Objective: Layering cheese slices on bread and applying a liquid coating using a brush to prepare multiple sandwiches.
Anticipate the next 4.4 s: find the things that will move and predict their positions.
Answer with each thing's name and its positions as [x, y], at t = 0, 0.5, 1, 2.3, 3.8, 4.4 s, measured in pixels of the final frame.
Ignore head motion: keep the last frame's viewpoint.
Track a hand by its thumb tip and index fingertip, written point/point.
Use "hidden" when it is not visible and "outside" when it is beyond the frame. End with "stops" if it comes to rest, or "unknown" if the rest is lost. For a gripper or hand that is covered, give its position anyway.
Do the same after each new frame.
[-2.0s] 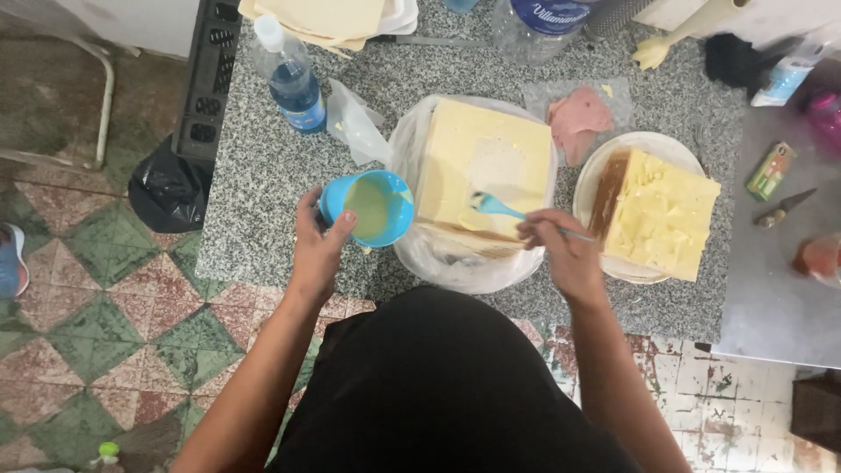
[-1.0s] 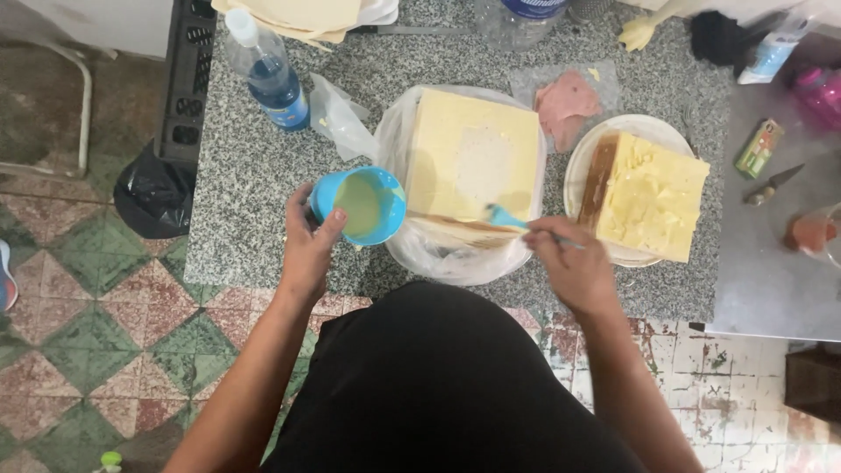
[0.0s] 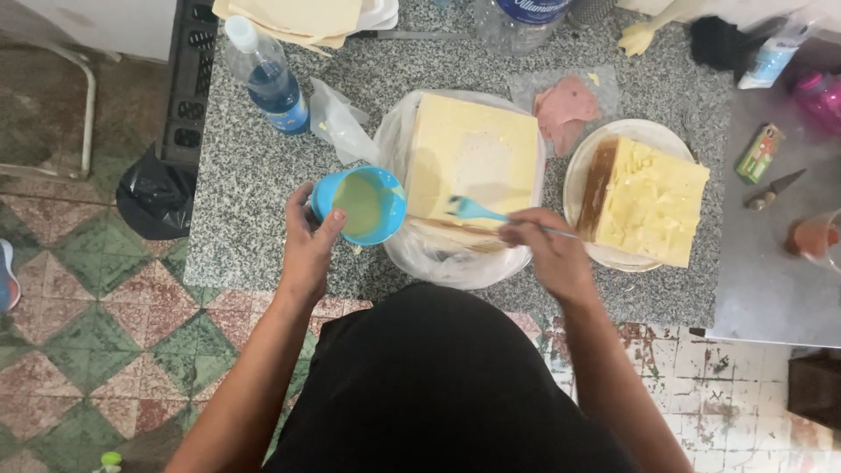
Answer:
blue plastic cup: [361, 205] [352, 208] [356, 205] [328, 216] [370, 202] [353, 204]
light blue pastry brush: [505, 218] [504, 215] [503, 210] [488, 101] [422, 190] [511, 147]
left hand: [344, 209]/[309, 186] [335, 214]/[300, 192] [337, 211]/[303, 188] [311, 225]/[275, 203] [358, 206]/[313, 178] [339, 207]/[301, 187]
right hand: [521, 221]/[507, 217] [518, 221]/[501, 217] [516, 214]/[500, 209] [492, 95]/[491, 107] [423, 177]/[420, 191] [526, 155]/[516, 153]

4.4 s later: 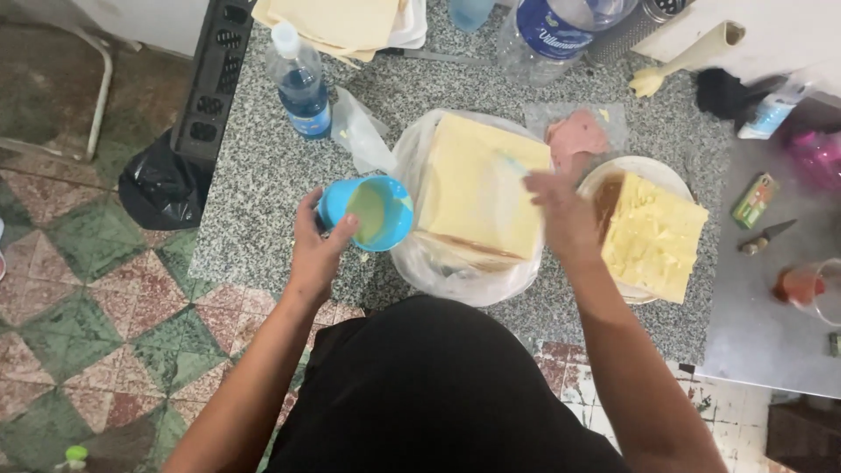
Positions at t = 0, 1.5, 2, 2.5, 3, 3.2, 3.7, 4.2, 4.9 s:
blue plastic cup: [368, 212] [361, 217] [393, 210] [380, 213] [376, 218] [373, 218] [376, 223] stops
light blue pastry brush: [523, 171] [498, 209] [442, 209] [545, 192] [516, 204] [539, 186] [531, 227] [529, 149] [533, 158]
left hand: [356, 213]/[318, 190] [347, 220]/[310, 197] [393, 215]/[344, 175] [371, 213]/[328, 186] [367, 218]/[324, 191] [365, 220]/[323, 191] [367, 225]/[326, 196] [364, 224]/[324, 196] [357, 231]/[317, 203]
right hand: [538, 179]/[528, 177] [501, 213]/[500, 212] [428, 205]/[428, 214] [581, 183]/[568, 187] [518, 216]/[524, 222] [541, 196]/[547, 191] [529, 231]/[527, 225] [529, 159]/[531, 161] [525, 162]/[522, 156]

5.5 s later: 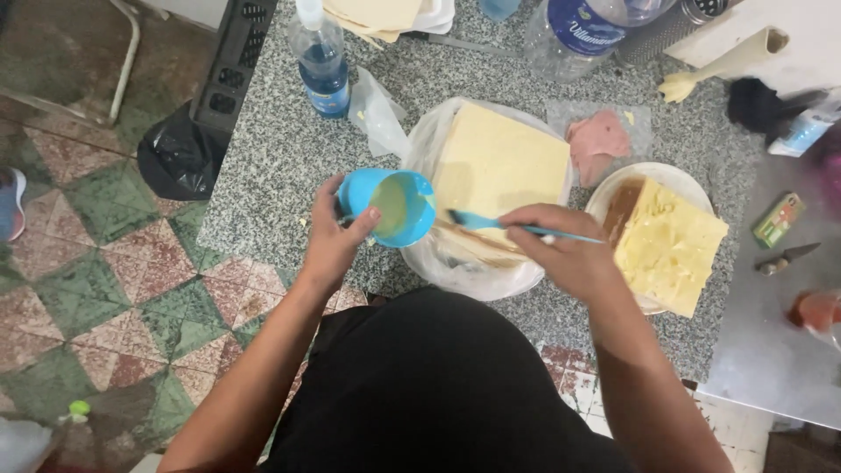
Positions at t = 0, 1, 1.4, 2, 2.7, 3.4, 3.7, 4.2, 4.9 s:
blue plastic cup: [389, 205] [383, 204] [377, 203] [375, 197] [370, 196] [358, 201] [351, 205] [333, 209] [326, 207]
light blue pastry brush: [515, 227] [567, 203] [528, 252] [527, 221] [512, 214] [508, 217] [542, 120] [476, 153] [474, 157]
left hand: [380, 207]/[339, 176] [377, 205]/[335, 175] [367, 207]/[327, 176] [362, 200]/[323, 170] [356, 196]/[317, 167] [344, 202]/[306, 173] [338, 205]/[301, 177] [315, 211]/[278, 189] [310, 210]/[276, 190]
right hand: [502, 233]/[500, 221] [567, 202]/[567, 199] [534, 265]/[527, 258] [539, 243]/[525, 234] [519, 247]/[505, 230] [513, 216]/[507, 212] [531, 123]/[529, 122] [478, 142]/[482, 141] [472, 165]/[467, 155]

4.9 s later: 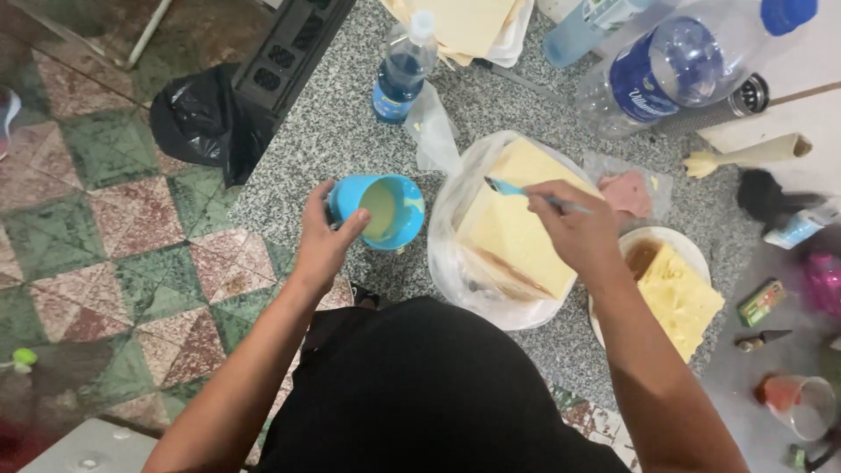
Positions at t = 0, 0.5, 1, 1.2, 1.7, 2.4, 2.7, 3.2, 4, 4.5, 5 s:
blue plastic cup: [378, 210] [419, 203] [400, 206] [399, 209] [395, 207] [388, 210] [394, 211] [386, 211] [393, 209] [394, 214] [416, 216]
light blue pastry brush: [531, 193] [465, 202] [576, 177] [565, 165] [528, 164] [524, 234] [546, 167] [531, 223] [503, 226] [555, 281] [552, 280]
left hand: [367, 211]/[329, 182] [420, 204]/[374, 160] [394, 202]/[353, 171] [391, 205]/[353, 173] [387, 204]/[347, 173] [379, 209]/[340, 177] [384, 210]/[345, 177] [375, 211]/[336, 181] [383, 205]/[346, 176] [384, 213]/[348, 183] [407, 216]/[370, 183]
right hand: [528, 200]/[524, 190] [455, 207]/[449, 201] [585, 175]/[582, 171] [564, 183]/[560, 172] [538, 186]/[532, 175] [530, 239]/[523, 231] [554, 164]/[549, 162] [538, 226]/[534, 215] [514, 259]/[505, 240] [564, 284]/[562, 278] [566, 284]/[563, 280]

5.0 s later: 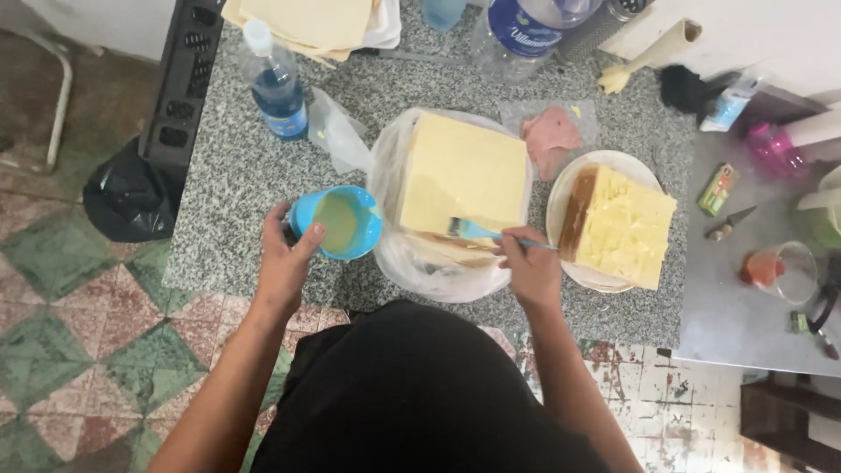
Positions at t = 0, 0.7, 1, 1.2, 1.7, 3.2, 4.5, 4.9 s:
blue plastic cup: [338, 221] [341, 220] [355, 218] [353, 219] [342, 219] [262, 218] stops
light blue pastry brush: [499, 236] [535, 296] [498, 271] [555, 270] [570, 222] [287, 227] stops
left hand: [323, 223]/[287, 203] [330, 222]/[291, 201] [340, 220]/[304, 197] [338, 221]/[303, 198] [319, 219]/[288, 203] [241, 260]/[249, 265] [470, 249]/[473, 236] [473, 243]/[468, 239]
right hand: [509, 236]/[507, 233] [534, 307]/[530, 297] [508, 283]/[506, 272] [554, 275]/[549, 268] [583, 230]/[579, 224] [437, 291]/[428, 276] [628, 396]/[614, 379] [606, 370]/[594, 354]

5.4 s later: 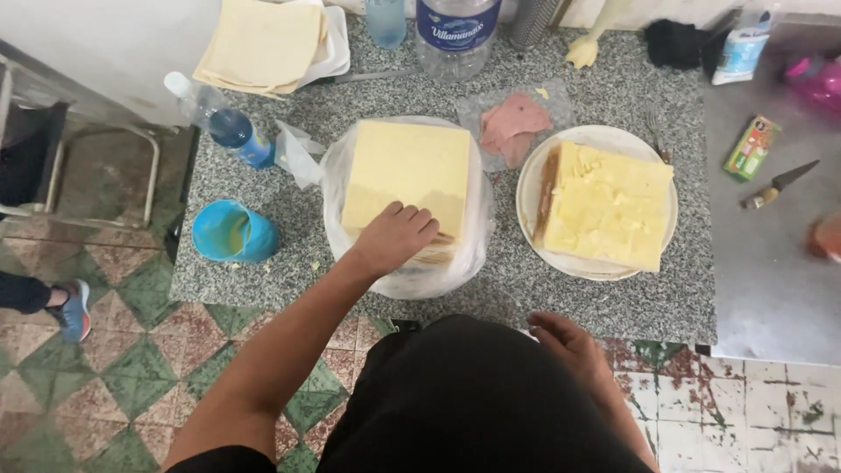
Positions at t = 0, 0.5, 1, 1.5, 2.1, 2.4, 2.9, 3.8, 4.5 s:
large square bread slice: [409, 176] [410, 149] [475, 137] [526, 187] [616, 225] [614, 205] [608, 208] [612, 207] [598, 208]
left hand: [417, 228]/[422, 231] [414, 179]/[406, 174] [475, 93]/[470, 93] [550, 141]/[549, 130] [575, 188]/[568, 185] [567, 172]/[557, 169] [561, 176]/[548, 167] [585, 184]/[593, 165] [593, 194]/[597, 155]
right hand: [536, 334]/[531, 317] [509, 302]/[504, 286] [498, 191]/[506, 175] [555, 228]/[564, 232] [672, 233]/[674, 230] [677, 209]/[677, 205] [674, 216]/[671, 212] [655, 222]/[673, 198] [616, 206]/[645, 172]

